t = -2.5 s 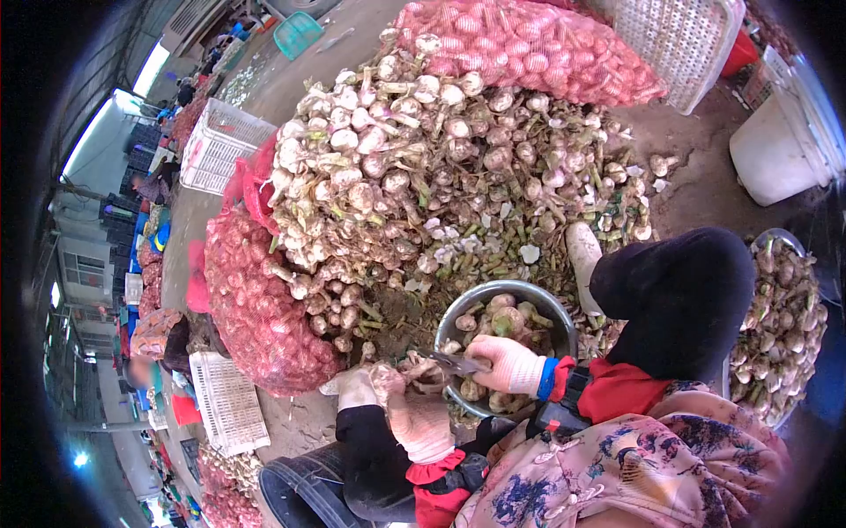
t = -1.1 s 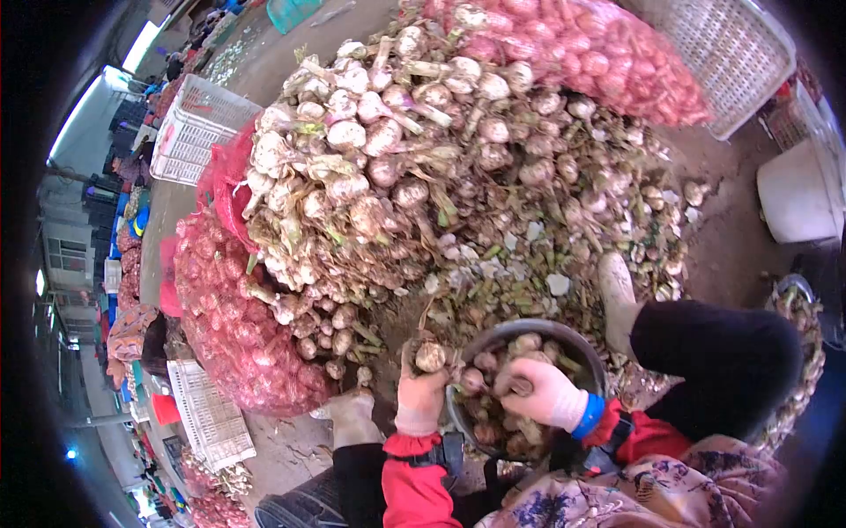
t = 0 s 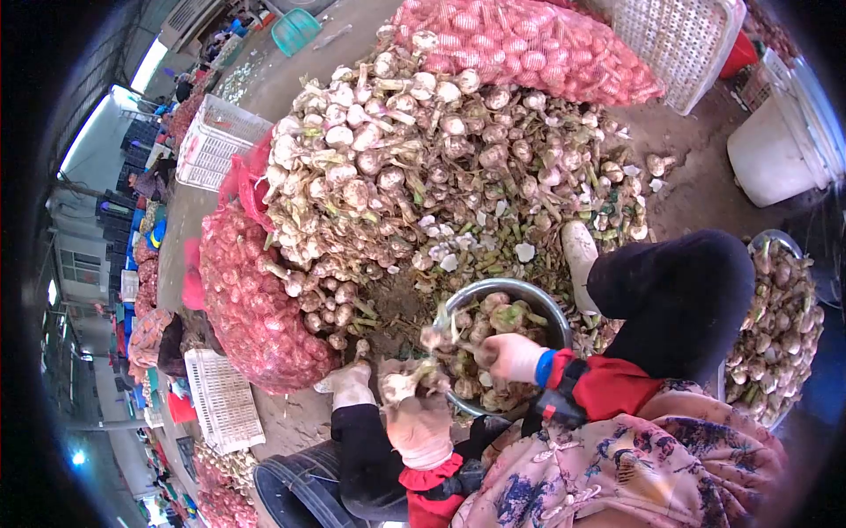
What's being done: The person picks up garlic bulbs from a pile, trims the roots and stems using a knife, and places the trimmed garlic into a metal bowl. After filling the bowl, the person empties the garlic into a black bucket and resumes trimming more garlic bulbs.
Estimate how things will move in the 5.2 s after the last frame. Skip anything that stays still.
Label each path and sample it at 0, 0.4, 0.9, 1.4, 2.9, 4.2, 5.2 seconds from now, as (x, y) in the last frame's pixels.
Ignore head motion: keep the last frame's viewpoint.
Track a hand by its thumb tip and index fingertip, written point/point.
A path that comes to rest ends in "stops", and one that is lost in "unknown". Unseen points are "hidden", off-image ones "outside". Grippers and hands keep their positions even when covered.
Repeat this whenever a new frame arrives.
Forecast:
metal bowl: (502, 347) (498, 347) (496, 340) (246, 411) (380, 325) (485, 328) (494, 328)
trimming knife: (465, 347) (555, 289) (539, 285) (212, 318) (381, 271) (489, 260) (448, 377)
batch of trimmed garlic bulbs: (493, 348) (492, 351) (482, 348) (238, 431) hidden hidden hidden
left hand: (408, 401)/(394, 367) (446, 364)/(420, 353) (429, 374)/(425, 369) (218, 472)/(226, 458) (271, 456)/(255, 440) (319, 302)/(311, 282) (437, 384)/(429, 361)
right hand: (492, 369)/(485, 356) (553, 296)/(562, 281) (542, 301)/(541, 287) (254, 367)/(240, 347) (395, 326)/(385, 309) (480, 303)/(481, 280) (477, 363)/(470, 353)

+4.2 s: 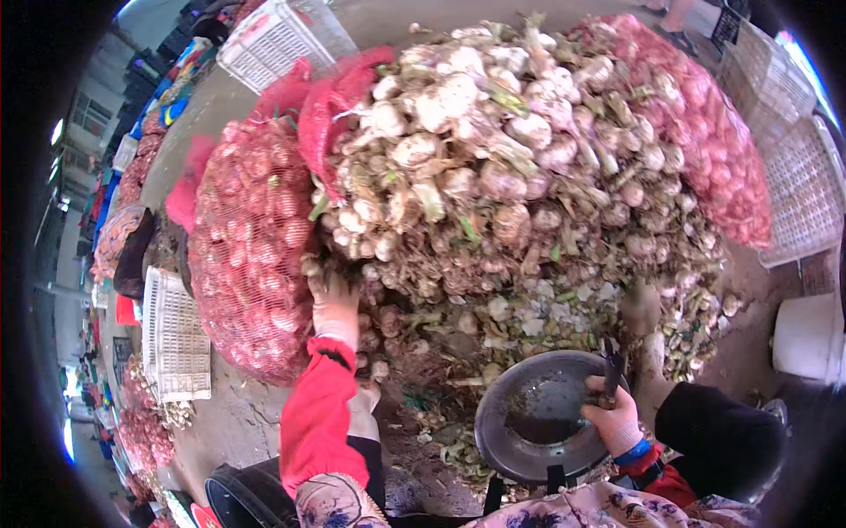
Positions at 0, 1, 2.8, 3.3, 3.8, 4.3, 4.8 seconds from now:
trimming knife: (612, 371) (547, 497) (540, 494) (625, 378) (593, 382) (527, 473) (603, 400)
garlic bulb: hidden (521, 487) (463, 479) (546, 439) hidden hidden hidden
garlic bulb: hidden (484, 356) (484, 356) (484, 356) (469, 341) (511, 448) (538, 520)
left hand: (356, 312)/(353, 280) (535, 504)/(533, 479) (529, 463)/(529, 460) (539, 455)/(526, 436) (466, 350)/(461, 325) (545, 474)/(520, 434) outside/(566, 525)
right hand: (584, 413)/(592, 386) (579, 487)/(576, 477) (565, 479)/(570, 471) (600, 412)/(605, 399) (578, 412)/(578, 399) (562, 468)/(559, 455) (609, 427)/(606, 417)

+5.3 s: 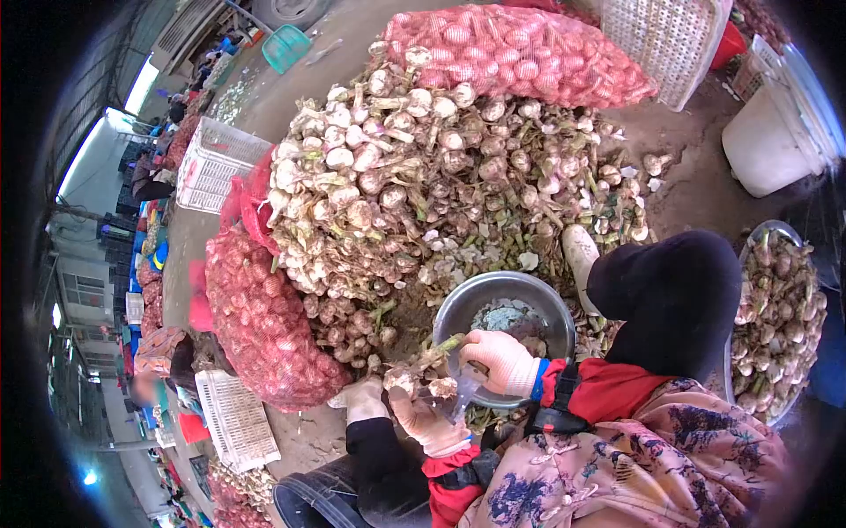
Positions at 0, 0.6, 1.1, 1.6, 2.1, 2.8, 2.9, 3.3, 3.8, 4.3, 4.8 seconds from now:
trimming knife: (465, 383) (496, 294) (483, 300) (452, 395) (484, 375) (482, 321) (503, 317) (503, 277) (493, 273) (461, 364) (464, 407)
garlic bulb: (400, 383) (512, 370) (512, 370) hidden hidden hidden hidden hidden hidden hidden hidden
garlic bulb: hidden hidden (410, 316) (429, 376) (452, 388) (401, 368) (413, 357) (469, 314) (469, 314) hidden hidden
garlic bulb: hidden hidden hidden hidden hidden hidden hidden hidden (428, 264) (453, 380) (450, 395)
left hand: (388, 391)/(408, 366) (419, 342)/(413, 334) (426, 329)/(399, 313) (429, 379)/(424, 366) (485, 401)/(437, 374) (384, 391)/(413, 359) (394, 376)/(418, 360) (449, 306)/(440, 305) (416, 272)/(408, 266) (472, 390)/(441, 362) (457, 397)/(447, 383)
right hand: (471, 371)/(466, 361) (496, 324)/(496, 316) (483, 331)/(484, 323) (482, 380)/(472, 370) (506, 371)/(494, 360) (497, 343)/(494, 335) (508, 331)/(507, 324) (496, 314)/(496, 303) (478, 302)/(479, 289) (458, 382)/(444, 368) (493, 389)/(480, 381)

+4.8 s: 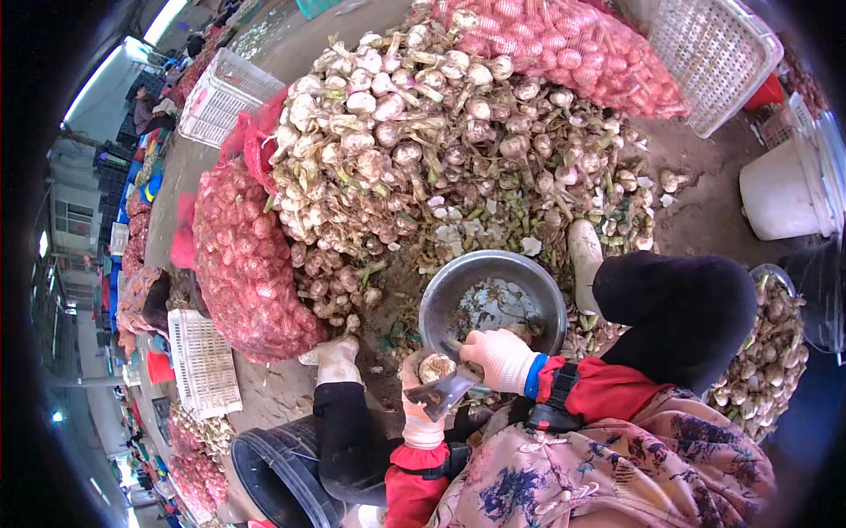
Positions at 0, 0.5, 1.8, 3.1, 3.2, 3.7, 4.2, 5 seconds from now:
trimming knife: (448, 384) (480, 302) (489, 273) (444, 375) (447, 373) (486, 312) (499, 285) (464, 294)
garlic bulb: (436, 370) (408, 369) hidden hidden hidden hidden hidden hidden
garlic bulb: hidden hidden hidden (431, 358) (435, 360) (400, 359) (434, 329) hidden
left hand: (445, 372)/(435, 356) (434, 378)/(397, 352) (368, 261)/(384, 266) (457, 374)/(426, 345) (457, 371)/(431, 350) (414, 353)/(407, 347) (452, 335)/(443, 325) (385, 290)/(391, 283)
right hand: (481, 370)/(468, 360) (487, 311)/(486, 301) (475, 302)/(479, 295) (481, 365)/(467, 354) (482, 363)/(470, 353) (489, 323)/(487, 309) (500, 319)/(502, 297) (458, 311)/(463, 293)

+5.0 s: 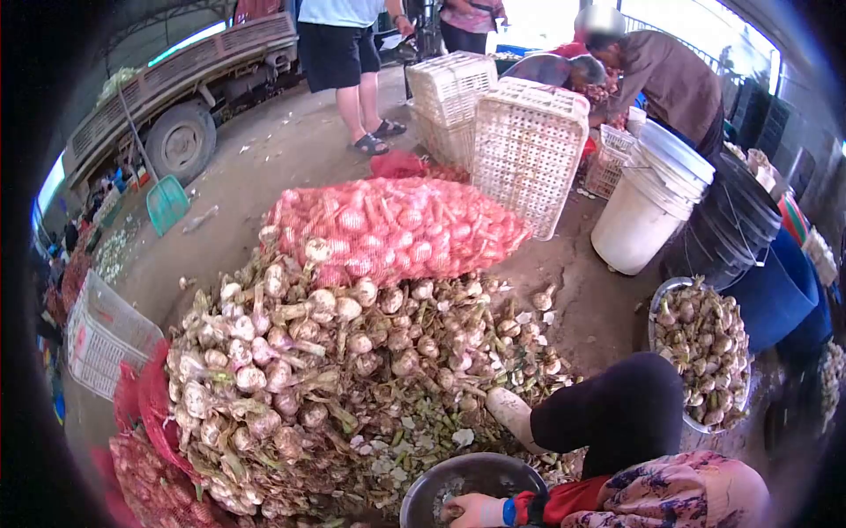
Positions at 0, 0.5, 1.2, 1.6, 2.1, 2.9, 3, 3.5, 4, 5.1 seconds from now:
trimming knife: (443, 512) outside outside outside (458, 520) (470, 464) (469, 468) (455, 492) (460, 515) (452, 493)
garlic bulb: hidden hidden outside outside outside (473, 526) (473, 526) hidden hidden hidden

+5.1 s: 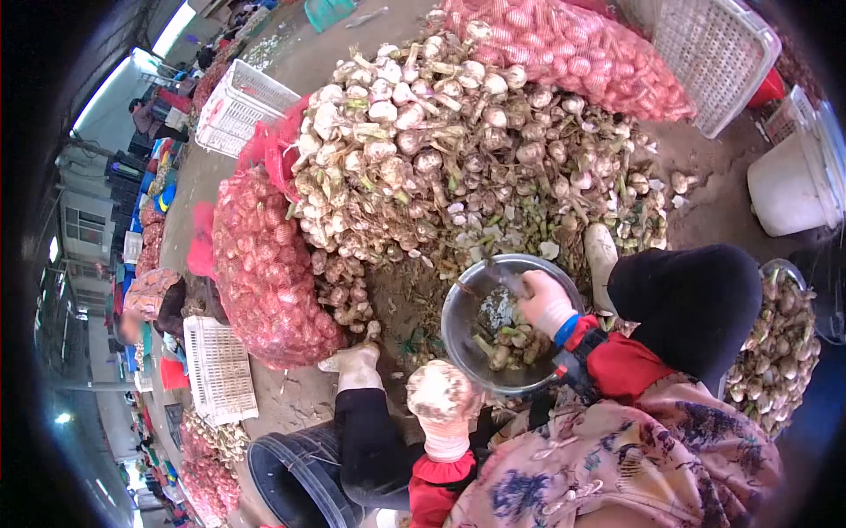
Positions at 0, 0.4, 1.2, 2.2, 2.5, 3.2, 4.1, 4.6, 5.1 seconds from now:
trimming knife: (505, 279) (469, 365) (512, 297) (454, 343) (459, 372) (472, 360) (496, 284) (495, 259) (477, 349)
large purplish garlic bulb: (439, 392) (381, 373) (486, 328) (484, 319) stops
garlic bulb: hidden hidden hidden (437, 333) (448, 352) (417, 355) hidden hidden hidden
garlic bulb: hidden hidden hidden hidden hidden hidden (346, 309) (424, 283) (454, 359)
left hand: (471, 386)/(455, 371) (401, 344)/(416, 342) (488, 348)/(478, 339) (449, 342)/(434, 321) (463, 357)/(452, 343) (424, 361)/(423, 338) (352, 305)/(334, 308) (414, 307)/(420, 297) (480, 370)/(451, 338)
right hand: (524, 297)/(522, 286) (486, 355)/(480, 345) (507, 308)/(511, 295) (477, 341)/(470, 327) (493, 364)/(480, 350) (491, 350)/(482, 341) (492, 310)/(494, 302) (462, 294)/(460, 282) (499, 347)/(494, 334)

